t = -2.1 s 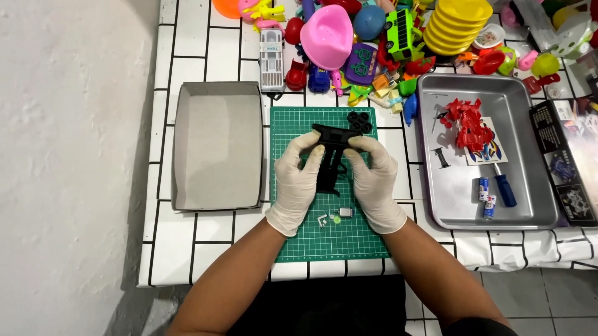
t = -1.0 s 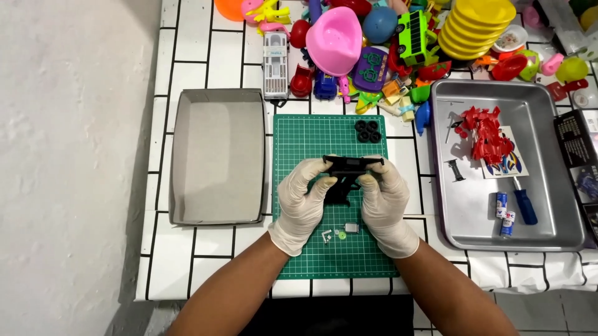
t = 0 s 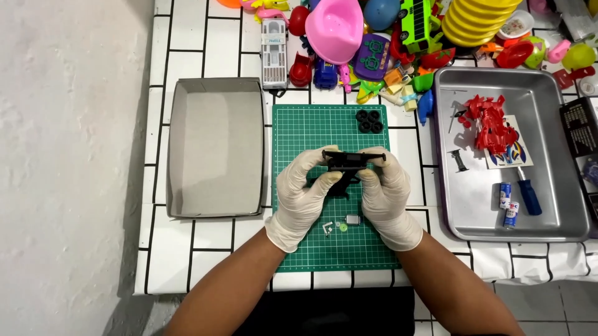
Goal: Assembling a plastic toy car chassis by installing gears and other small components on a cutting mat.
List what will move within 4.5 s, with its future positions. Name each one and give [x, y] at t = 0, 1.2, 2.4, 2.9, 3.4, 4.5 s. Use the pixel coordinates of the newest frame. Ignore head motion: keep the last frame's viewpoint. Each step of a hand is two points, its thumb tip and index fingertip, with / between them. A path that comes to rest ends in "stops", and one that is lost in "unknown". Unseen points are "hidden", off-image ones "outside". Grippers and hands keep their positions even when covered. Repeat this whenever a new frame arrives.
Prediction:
left hand: [343, 170]/[335, 155] [339, 163]/[336, 152] [333, 162]/[330, 142] [337, 165]/[333, 147] [337, 167]/[335, 154] [328, 152]/[323, 144]
right hand: [359, 167]/[359, 162] [357, 168]/[357, 161] [347, 173]/[346, 162] [345, 178]/[345, 167] [351, 171]/[348, 164] [346, 154]/[360, 131]

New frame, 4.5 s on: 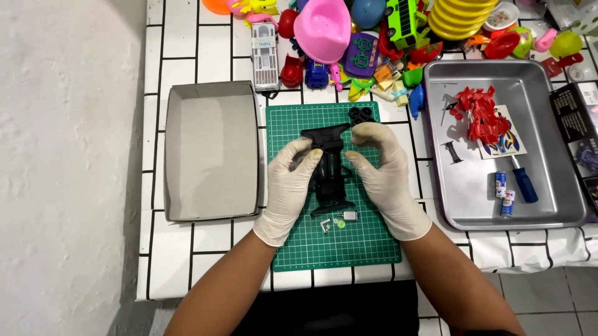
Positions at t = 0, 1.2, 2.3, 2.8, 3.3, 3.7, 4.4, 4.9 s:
left hand: [321, 151]/[316, 144] [323, 141]/[318, 138] [330, 142]/[324, 141] [321, 146]/[319, 135] [328, 158]/[325, 140] stops
right hand: [339, 152]/[352, 129] [336, 152]/[346, 131] [335, 151]/[342, 134] [339, 144]/[344, 131] [339, 149]/[339, 135] [341, 151]/[334, 141] [348, 146]/[338, 139] [348, 151]/[338, 144]

